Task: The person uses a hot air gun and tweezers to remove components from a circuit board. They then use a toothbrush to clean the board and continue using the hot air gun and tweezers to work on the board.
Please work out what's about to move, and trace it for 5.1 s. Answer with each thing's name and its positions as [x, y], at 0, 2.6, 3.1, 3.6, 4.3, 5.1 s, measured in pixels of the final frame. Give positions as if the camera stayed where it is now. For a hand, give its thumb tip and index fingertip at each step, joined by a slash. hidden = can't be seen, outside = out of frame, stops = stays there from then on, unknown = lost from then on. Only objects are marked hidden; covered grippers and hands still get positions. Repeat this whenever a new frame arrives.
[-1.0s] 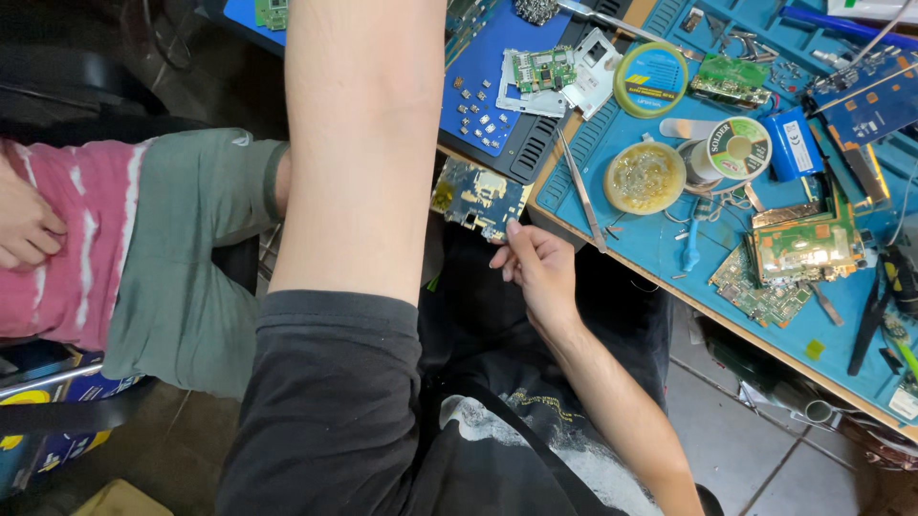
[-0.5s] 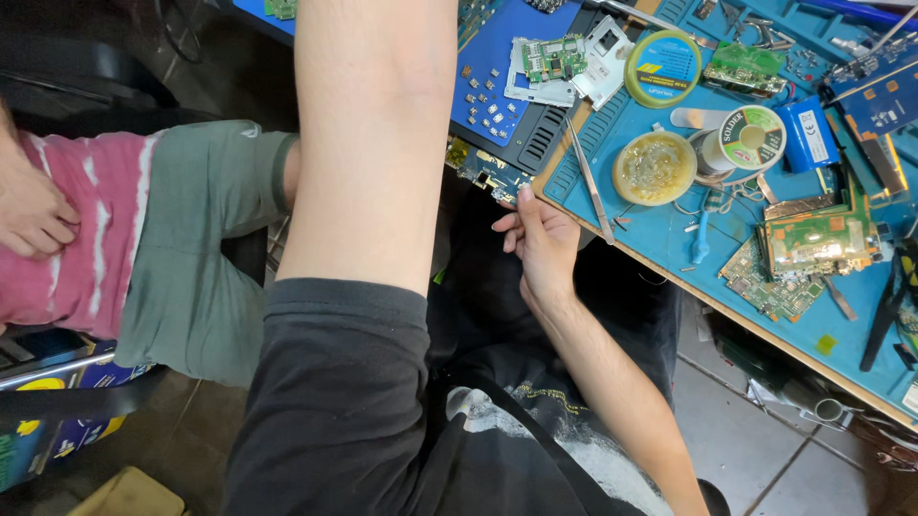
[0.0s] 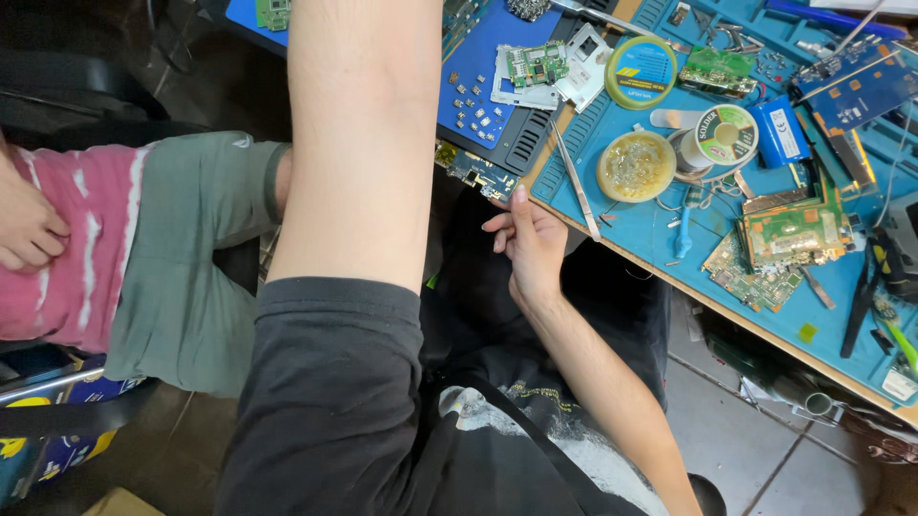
blue and yellow hot air gun: hidden outside outside [132, 203] [424, 201] [499, 202]

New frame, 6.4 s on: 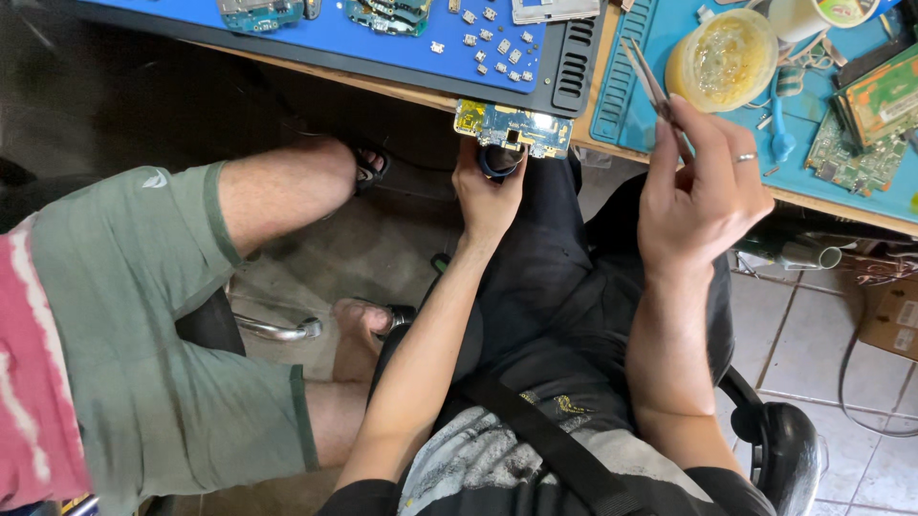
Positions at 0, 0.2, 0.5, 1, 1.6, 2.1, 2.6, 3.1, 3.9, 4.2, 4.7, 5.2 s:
metal tweezers: [663, 106] [681, 131] [727, 184] [757, 210] [706, 185] [698, 177] stops
left hand: [527, 157]/[493, 148] [525, 164]/[489, 140] [530, 167]/[495, 152] [525, 166]/[494, 156] [525, 167]/[495, 158] [528, 167]/[497, 153] [526, 168]/[493, 169] [531, 169]/[500, 157] [530, 168]/[498, 153] [530, 168]/[500, 150] [529, 167]/[497, 161] [530, 167]/[499, 151]
right hand: [677, 121]/[681, 110] [689, 150]/[700, 126] [715, 199]/[719, 197] [769, 224]/[769, 214] [719, 192]/[669, 184] [704, 186]/[651, 181] [701, 183]/[651, 183] stops

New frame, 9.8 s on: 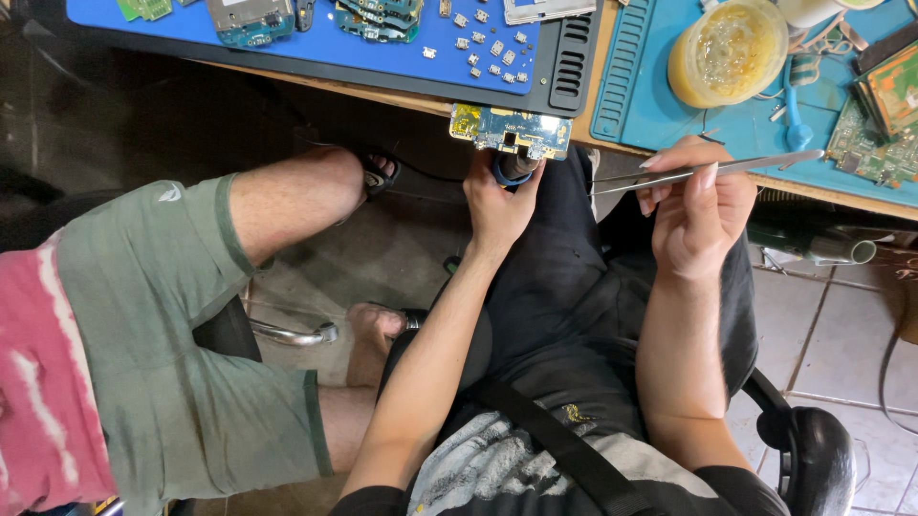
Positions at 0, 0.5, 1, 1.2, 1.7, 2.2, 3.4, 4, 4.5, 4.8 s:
metal tweezers: [709, 171] [707, 170] [620, 212] [614, 211] [597, 215] [597, 219] [596, 216] stops
right hand: [707, 180]/[657, 176] [704, 178]/[659, 175] [600, 215]/[594, 191] [591, 213]/[585, 193] [581, 214]/[573, 196] [582, 219]/[572, 201] [579, 211]/[567, 200] [576, 208]/[565, 194] [575, 206]/[567, 201] [575, 207]/[569, 202]

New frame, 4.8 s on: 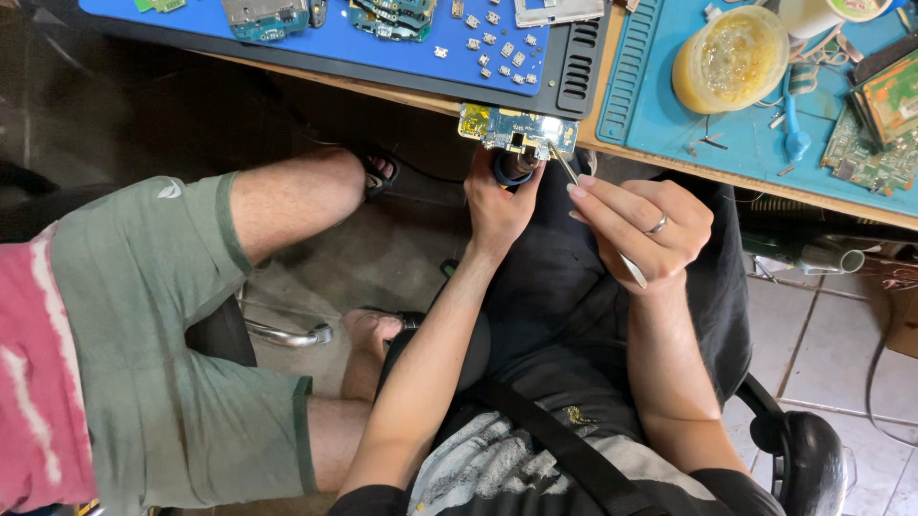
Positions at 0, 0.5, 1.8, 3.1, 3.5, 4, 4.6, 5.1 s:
metal tweezers: [598, 214] [598, 213] [606, 214] [593, 203] [595, 203] [597, 201] [670, 203] [678, 201]
right hand: [581, 210]/[575, 205] [581, 208]/[574, 205] [584, 205]/[574, 202] [589, 205]/[570, 201] [583, 201]/[568, 198] [589, 196]/[569, 196] [632, 200]/[640, 186] [661, 208]/[667, 188]

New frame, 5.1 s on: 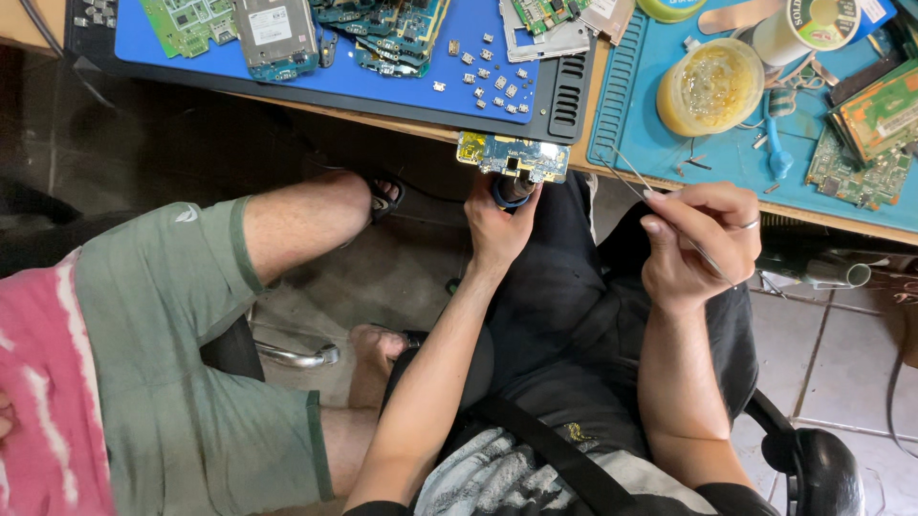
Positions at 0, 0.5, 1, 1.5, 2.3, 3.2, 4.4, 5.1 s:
metal tweezers: [668, 216] [640, 225] [628, 222] [625, 225] [632, 224] [619, 226] [652, 228] [650, 229]
right hand: [652, 224]/[658, 205] [612, 228]/[612, 220] [600, 224]/[601, 218] [597, 221]/[596, 218] [604, 222]/[606, 215] [593, 220]/[593, 217] [619, 225]/[620, 222] [620, 231]/[619, 225]

